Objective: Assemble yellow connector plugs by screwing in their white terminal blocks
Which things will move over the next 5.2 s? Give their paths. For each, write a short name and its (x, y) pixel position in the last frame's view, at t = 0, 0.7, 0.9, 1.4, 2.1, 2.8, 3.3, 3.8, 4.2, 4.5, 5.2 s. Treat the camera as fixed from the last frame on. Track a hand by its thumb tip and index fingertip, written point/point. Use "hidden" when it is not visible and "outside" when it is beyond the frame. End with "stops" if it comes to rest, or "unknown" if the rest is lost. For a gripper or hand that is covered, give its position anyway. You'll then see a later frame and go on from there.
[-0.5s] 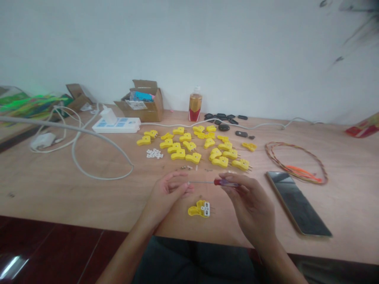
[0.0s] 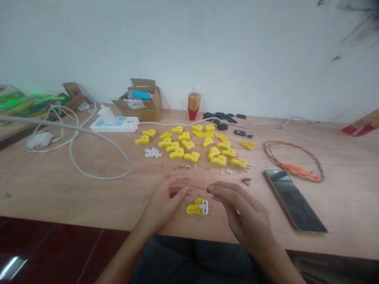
screwdriver with purple and red handle: (210, 190) (236, 198) (235, 197) (235, 197) (223, 208) (219, 207) (211, 209) (206, 206) (206, 203) (207, 198) (210, 200)
left hand: (191, 188)/(190, 180) (182, 205)/(189, 205) (184, 206)/(196, 208) (185, 204)/(194, 202) (183, 205)/(192, 203) (183, 207)/(192, 205) (184, 207)/(192, 205) (187, 215)/(192, 215) (188, 212)/(197, 206) (188, 212)/(191, 213) (189, 214)/(195, 211)
right hand: (223, 197)/(208, 193) (245, 203)/(243, 195) (243, 202)/(241, 194) (243, 203)/(240, 195) (231, 213)/(227, 206) (230, 210)/(222, 198) (216, 214)/(205, 194) (204, 212)/(205, 209) (209, 204)/(210, 204) (210, 204)/(210, 199) (215, 206)/(217, 200)

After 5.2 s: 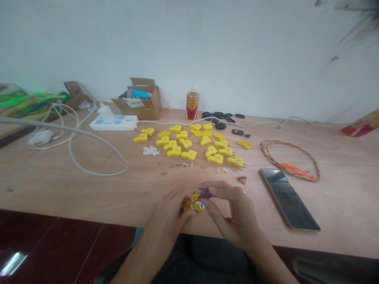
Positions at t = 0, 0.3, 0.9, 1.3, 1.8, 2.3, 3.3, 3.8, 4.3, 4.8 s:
screwdriver with purple and red handle: (203, 196) (204, 198) (197, 200) (195, 198) (196, 201) (201, 195) (198, 199) (200, 196) (225, 154) (218, 170)
left hand: (185, 211)/(190, 207) (191, 206)/(194, 207) (192, 208)/(196, 206) (191, 208)/(196, 205) (191, 208)/(197, 205) (193, 206)/(198, 205) (191, 206)/(196, 207) (194, 206)/(198, 206) (193, 206)/(198, 206) (189, 195)/(189, 190)
right hand: (207, 202)/(208, 196) (205, 203)/(213, 202) (202, 207)/(201, 205) (203, 206)/(200, 203) (201, 206)/(202, 207) (203, 199)/(207, 199) (202, 201)/(202, 202) (207, 198)/(212, 195) (219, 155)/(225, 153) (222, 169)/(235, 165)

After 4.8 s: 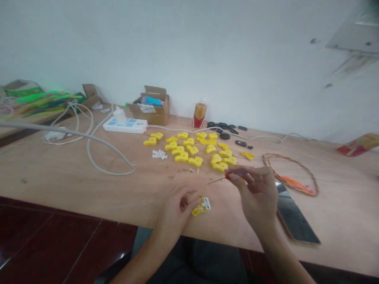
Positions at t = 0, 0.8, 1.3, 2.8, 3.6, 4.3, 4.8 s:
screwdriver with purple and red handle: (229, 175) (227, 198) (227, 201) (216, 200) (219, 202) (219, 202) (214, 205)
left hand: (196, 198)/(197, 194) (200, 204)/(204, 207) (197, 213)/(202, 207) (198, 209)/(203, 209) stops
right hand: (232, 175)/(245, 172) (233, 200)/(247, 197) (233, 202)/(243, 199) (217, 207)/(217, 201) (215, 211)/(225, 205) (221, 203)/(217, 207) (220, 207)/(205, 201)

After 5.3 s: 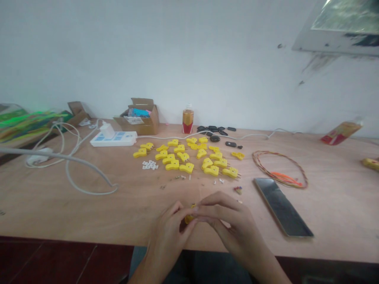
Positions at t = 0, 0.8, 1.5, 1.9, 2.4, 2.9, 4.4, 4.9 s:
screwdriver with purple and red handle: (198, 215) (202, 215) (207, 210) (207, 205) (210, 213) (204, 207) (208, 215) (202, 228)
right hand: (204, 215)/(191, 215) (205, 219)/(190, 211) (203, 211)/(208, 213) (206, 205)/(212, 210) (202, 211)/(207, 211) (209, 209)/(195, 204) (204, 211)/(210, 210) (204, 214)/(188, 219)

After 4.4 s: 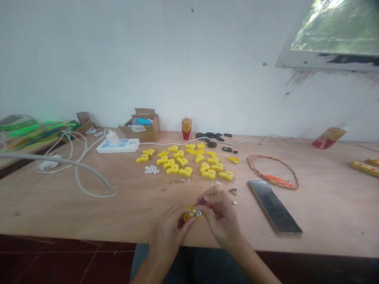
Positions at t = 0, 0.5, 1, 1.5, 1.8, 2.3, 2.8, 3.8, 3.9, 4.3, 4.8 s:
screwdriver with purple and red handle: (201, 203) (197, 209) (199, 204) (213, 203) (221, 211) stops
yellow plug half with white terminal block: (192, 213) (193, 212) (193, 211) (193, 213) (198, 219) stops
yellow plug cover half: (163, 154) (163, 154) (163, 154) (163, 154) (163, 154) (163, 154) (163, 154) (163, 154) (165, 153) (165, 160) (209, 237)
left hand: (191, 217)/(191, 216) (191, 216)/(193, 218) (190, 217)/(190, 218) (189, 218)/(189, 217) (190, 224)/(194, 211) (184, 209)/(187, 209) (154, 186)/(157, 182) (161, 155)/(164, 153) (162, 155)/(164, 153) (160, 165)/(161, 164) (195, 247)/(197, 241)
right hand: (201, 207)/(205, 205) (201, 209)/(187, 213) (204, 204)/(193, 195) (218, 203)/(208, 196) (207, 223)/(203, 208) (228, 218)/(210, 201) (222, 215)/(211, 209) (220, 215)/(209, 202) (220, 215)/(209, 202) (228, 213)/(216, 201) (217, 245)/(208, 231)

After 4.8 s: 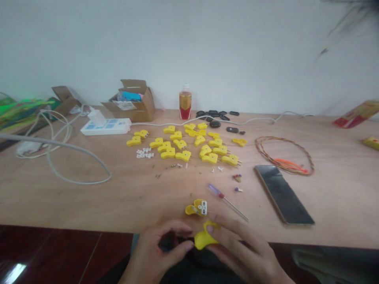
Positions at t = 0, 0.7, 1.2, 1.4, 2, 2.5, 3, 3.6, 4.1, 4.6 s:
yellow plug half with white terminal block: (197, 208) (196, 207) (193, 208) (193, 208) (193, 208) (194, 208) (196, 208) (196, 213) (195, 212) (194, 217)
yellow plug cover half: (206, 236) (218, 199) (219, 213) (219, 213) (225, 212) (222, 215) (224, 216) (221, 217) (225, 215) (194, 212)
left hand: (190, 241)/(192, 234) (189, 212)/(194, 200) (171, 168)/(178, 169) (183, 164)/(187, 165) (212, 169)/(213, 172) (184, 204)/(199, 199) (198, 197)/(204, 202) (206, 204)/(206, 196) (208, 213)/(210, 206) (186, 219)/(189, 201)
right hand: (215, 242)/(205, 228) (223, 205)/(220, 194) (223, 221)/(219, 207) (223, 221)/(219, 208) (228, 220)/(223, 207) (227, 222)/(221, 210) (228, 223)/(223, 210) (224, 224)/(217, 212) (228, 222)/(222, 210) (197, 220)/(192, 204)

